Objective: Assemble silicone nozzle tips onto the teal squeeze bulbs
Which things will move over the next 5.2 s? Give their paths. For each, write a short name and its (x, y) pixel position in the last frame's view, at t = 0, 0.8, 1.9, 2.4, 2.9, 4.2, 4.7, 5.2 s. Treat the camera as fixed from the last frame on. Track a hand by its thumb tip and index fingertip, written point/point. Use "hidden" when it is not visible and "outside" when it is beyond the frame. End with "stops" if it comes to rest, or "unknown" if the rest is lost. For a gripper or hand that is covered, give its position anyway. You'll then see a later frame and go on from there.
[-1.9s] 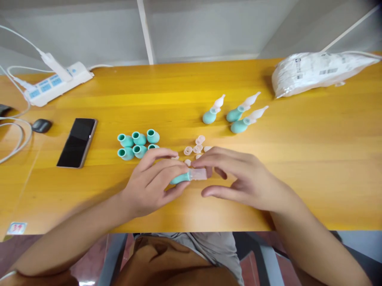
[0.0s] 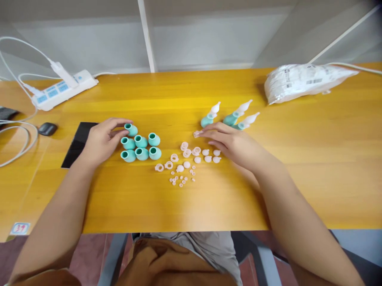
clear plastic connector tube: (198, 133) (206, 140) (209, 142) stops
teal squeeze bulb: (238, 127) (238, 127) (238, 127) (238, 127) (220, 170) (176, 207) stops
clear plastic connector tube: (245, 124) (245, 124) (245, 124) (245, 124) (237, 151) (184, 180) (184, 182) (184, 185)
white silicone nozzle tip: (252, 118) (252, 118) (252, 118) (252, 118) (249, 141) (187, 169) (188, 170) (189, 172)
left hand: (131, 132)/(130, 123) (125, 130)/(130, 125) (115, 129)/(124, 120) (112, 127)/(118, 116) (154, 187)/(157, 166) (176, 201)/(193, 175) (176, 202)/(195, 185) (174, 204)/(195, 188)
right hand: (211, 141)/(196, 137) (209, 143)/(200, 137) (211, 144)/(205, 143) (264, 113)/(262, 110) (231, 155)/(229, 151) (201, 193)/(184, 184) unknown

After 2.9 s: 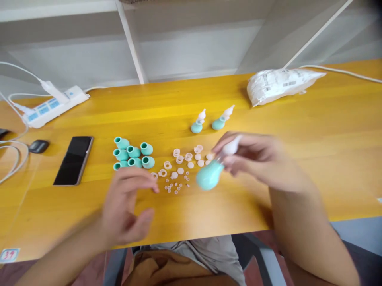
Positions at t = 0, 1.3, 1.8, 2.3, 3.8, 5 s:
teal squeeze bulb: (209, 176) (168, 214) (168, 215) (167, 216) (176, 218) (171, 219)
clear plastic connector tube: (222, 156) (175, 189) (176, 191) (177, 193) (176, 196) (175, 193)
white silicone nozzle tip: (232, 146) (178, 177) (179, 178) (180, 180) (176, 182) (177, 180)
left hand: (147, 198)/(149, 177) (167, 210)/(184, 183) (168, 212)/(187, 192) (167, 214)/(187, 195) (174, 227)/(183, 210) (169, 217)/(187, 199)
right hand: (217, 160)/(216, 156) (193, 200)/(176, 193) unknown

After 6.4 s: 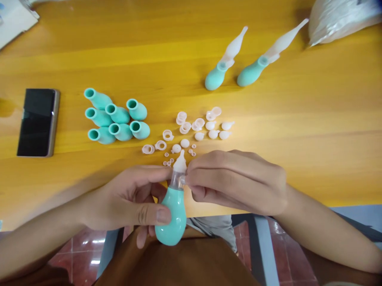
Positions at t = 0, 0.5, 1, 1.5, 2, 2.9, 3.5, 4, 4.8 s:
teal squeeze bulb: (171, 218) (174, 219) (173, 218) (153, 191) (142, 190) (152, 187) (137, 187) (131, 189) (128, 187)
clear plastic connector tube: (177, 180) (181, 181) (180, 180) (155, 155) (158, 160) (175, 171) (159, 187) (156, 192) (153, 190)
white silicone nozzle tip: (180, 163) (183, 165) (183, 164) (156, 135) (166, 142) (187, 162) (185, 178) (169, 185) (166, 192)
left hand: (176, 214)/(193, 191) (176, 215)/(198, 187) (177, 209)/(198, 186) (157, 192)/(173, 150) (156, 191)/(174, 166) (165, 193)/(176, 170) (158, 191)/(162, 191) (165, 192)/(169, 181) (165, 198)/(172, 182)
right hand: (192, 186)/(184, 183) (190, 180)/(183, 178) (188, 169)/(189, 180) (189, 156)/(192, 160) (193, 154)/(187, 155) (191, 184)/(181, 150) (190, 190)/(184, 178) (168, 199)/(174, 182) (181, 197)/(169, 190)

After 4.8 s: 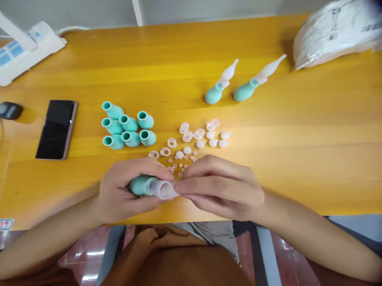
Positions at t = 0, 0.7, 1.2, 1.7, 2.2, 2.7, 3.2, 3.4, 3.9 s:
teal squeeze bulb: (141, 186) (146, 189) (150, 186) (142, 179) (143, 174) (147, 180) (149, 180) (147, 179) (144, 176)
clear plastic connector tube: (162, 189) (167, 190) (171, 186) (159, 175) (162, 169) (167, 178) (168, 177) (166, 175) (165, 171)
white silicone nozzle tip: (173, 191) (180, 192) (182, 189) (175, 181) (173, 174) (179, 181) (317, 91) (272, 103) (238, 135)
left hand: (171, 197)/(179, 182) (178, 199)/(180, 190) (181, 193)/(178, 188) (174, 184)/(171, 179) (172, 176)/(169, 170) (174, 182)/(168, 178) (173, 185)/(169, 179) (171, 183)/(168, 178) (163, 177)/(167, 171)
right hand: (186, 196)/(176, 189) (186, 194)/(183, 204) (187, 184)/(182, 193) (202, 160)/(197, 169) (194, 157)/(189, 161) (176, 196)/(175, 183) (296, 98)/(307, 79) (261, 109)/(264, 103) (233, 136)/(237, 135)

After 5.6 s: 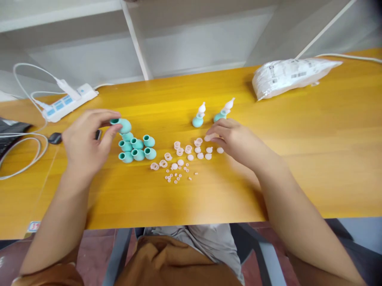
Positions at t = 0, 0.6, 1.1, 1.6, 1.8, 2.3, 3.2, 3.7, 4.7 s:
teal squeeze bulb: (122, 126) (137, 129) (138, 132) stops
teal bulb with white nozzle: (224, 113) (224, 113) (224, 113) (224, 113) (231, 110) (179, 174) (173, 184) (174, 187) (174, 192)
left hand: (120, 127)/(121, 116) (137, 127)/(141, 124) (136, 131)/(140, 129) (134, 130)/(140, 128) (126, 123)/(129, 114) (185, 191)/(180, 166) (171, 199)/(181, 181) (173, 202)/(184, 182) (172, 200)/(185, 193)
right hand: (211, 137)/(206, 141) (214, 138)/(204, 144) (231, 121)/(216, 123) (220, 118)/(225, 106) (226, 108)/(229, 108) (175, 182)/(172, 171) (188, 185)/(178, 176) (189, 187)/(180, 181) (190, 189)/(174, 190)

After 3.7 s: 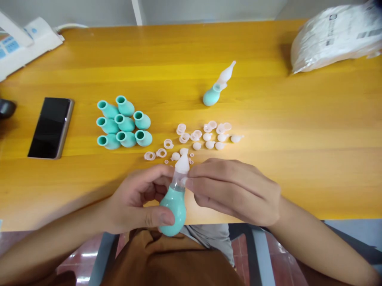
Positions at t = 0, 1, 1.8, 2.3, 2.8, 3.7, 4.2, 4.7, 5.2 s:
teal bulb with white nozzle: (176, 193) (175, 201) (173, 211) (176, 207) (177, 201) (177, 204) (173, 204) (171, 204) (159, 185)
left hand: (177, 225)/(192, 189) (175, 224)/(194, 205) (173, 229)/(194, 223) (179, 223)/(198, 216) (184, 210)/(188, 215) (179, 215)/(197, 207) (174, 213)/(195, 203) (168, 207)/(192, 201) (157, 191)/(169, 194)
right hand: (198, 193)/(185, 186) (199, 198)/(176, 201) (213, 209)/(184, 200) (204, 199)/(187, 200) (195, 185)/(189, 190) (191, 189)/(184, 186) (198, 192)/(182, 186) (208, 186)/(200, 190) (196, 164)/(192, 165)

